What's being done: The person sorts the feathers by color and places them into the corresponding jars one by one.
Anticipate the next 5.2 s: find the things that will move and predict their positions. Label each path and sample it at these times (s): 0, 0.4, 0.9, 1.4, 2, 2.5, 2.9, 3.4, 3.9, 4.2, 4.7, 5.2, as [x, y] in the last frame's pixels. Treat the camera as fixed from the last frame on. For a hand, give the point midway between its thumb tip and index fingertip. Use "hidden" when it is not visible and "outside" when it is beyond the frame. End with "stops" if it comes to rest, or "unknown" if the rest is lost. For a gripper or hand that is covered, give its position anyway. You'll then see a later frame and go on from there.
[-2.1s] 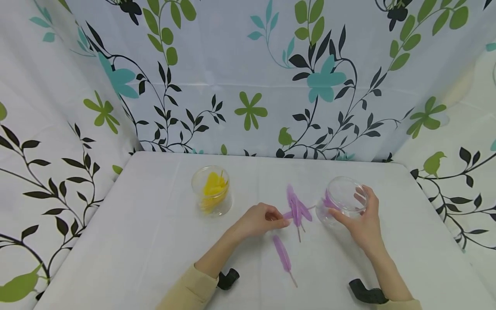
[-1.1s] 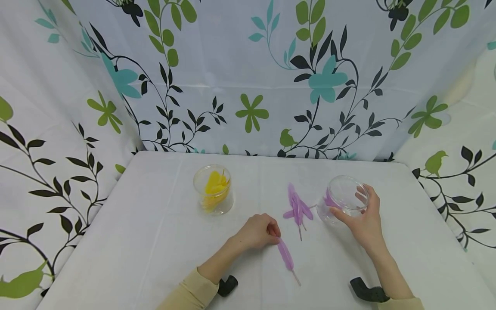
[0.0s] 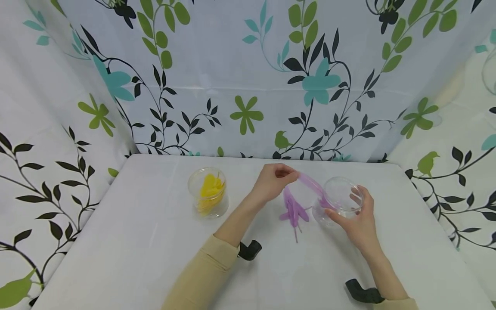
purple feather: [312, 184] [330, 183] [337, 195] hidden hidden hidden hidden hidden hidden hidden hidden hidden
purple feather: [292, 215] [292, 215] [292, 215] [292, 215] [292, 215] [296, 218] [297, 219] [298, 200] [307, 172] [322, 172] [336, 188] hidden
left hand: [294, 176] [311, 175] [322, 185] [319, 189] [289, 186] [291, 200] [292, 203] [285, 183] [290, 160] [302, 159] [319, 175] [325, 184]

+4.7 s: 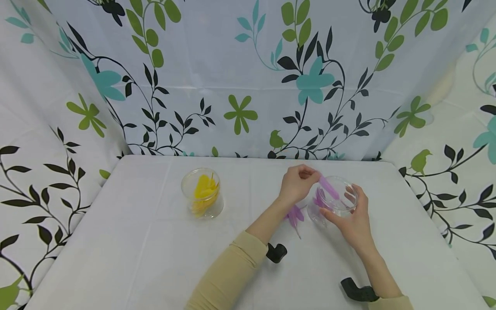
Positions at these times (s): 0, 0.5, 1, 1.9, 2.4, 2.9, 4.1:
purple feather: [283, 201] [283, 201] [283, 201] [284, 202] [281, 199] [279, 187] [323, 184]
left hand: [314, 174] [319, 184] [291, 184] [280, 196] [275, 189] [272, 178] [310, 175]

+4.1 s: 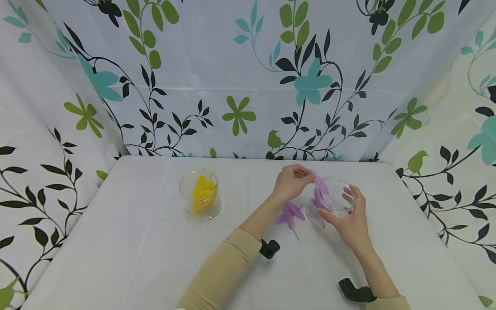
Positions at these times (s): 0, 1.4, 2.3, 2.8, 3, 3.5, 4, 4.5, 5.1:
purple feather: [297, 211] [297, 211] [297, 207] [297, 206] [296, 204] [304, 174] [331, 187] [337, 199] hidden
left hand: [308, 176] [280, 190] [276, 200] [276, 198] [277, 192] [279, 170] [307, 178] [318, 186] [298, 186]

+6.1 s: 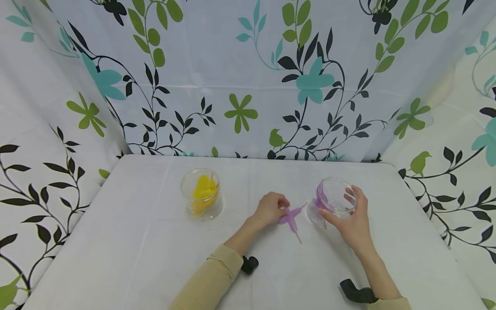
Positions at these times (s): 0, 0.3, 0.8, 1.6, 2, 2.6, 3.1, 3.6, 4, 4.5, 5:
purple feather: [291, 221] [292, 223] [296, 221] [298, 221] [299, 221] [292, 213] [296, 182] [311, 170] [329, 187] hidden hidden
left hand: [284, 209] [284, 212] [284, 210] [286, 213] [285, 214] [278, 204] [281, 175] [294, 164] [310, 180] [313, 183] [288, 205]

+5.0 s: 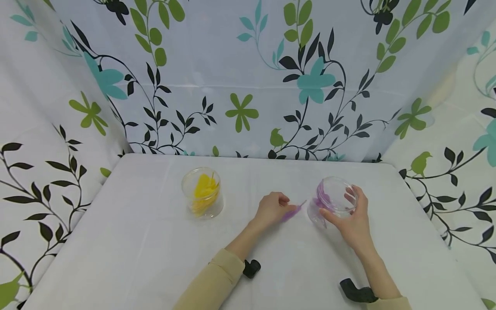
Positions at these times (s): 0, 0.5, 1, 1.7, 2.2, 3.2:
purple feather: [291, 213] [293, 211] [298, 188] [328, 193] [329, 202] hidden
left hand: [288, 205] [283, 215] [287, 200] [319, 201] [321, 197] [254, 180]

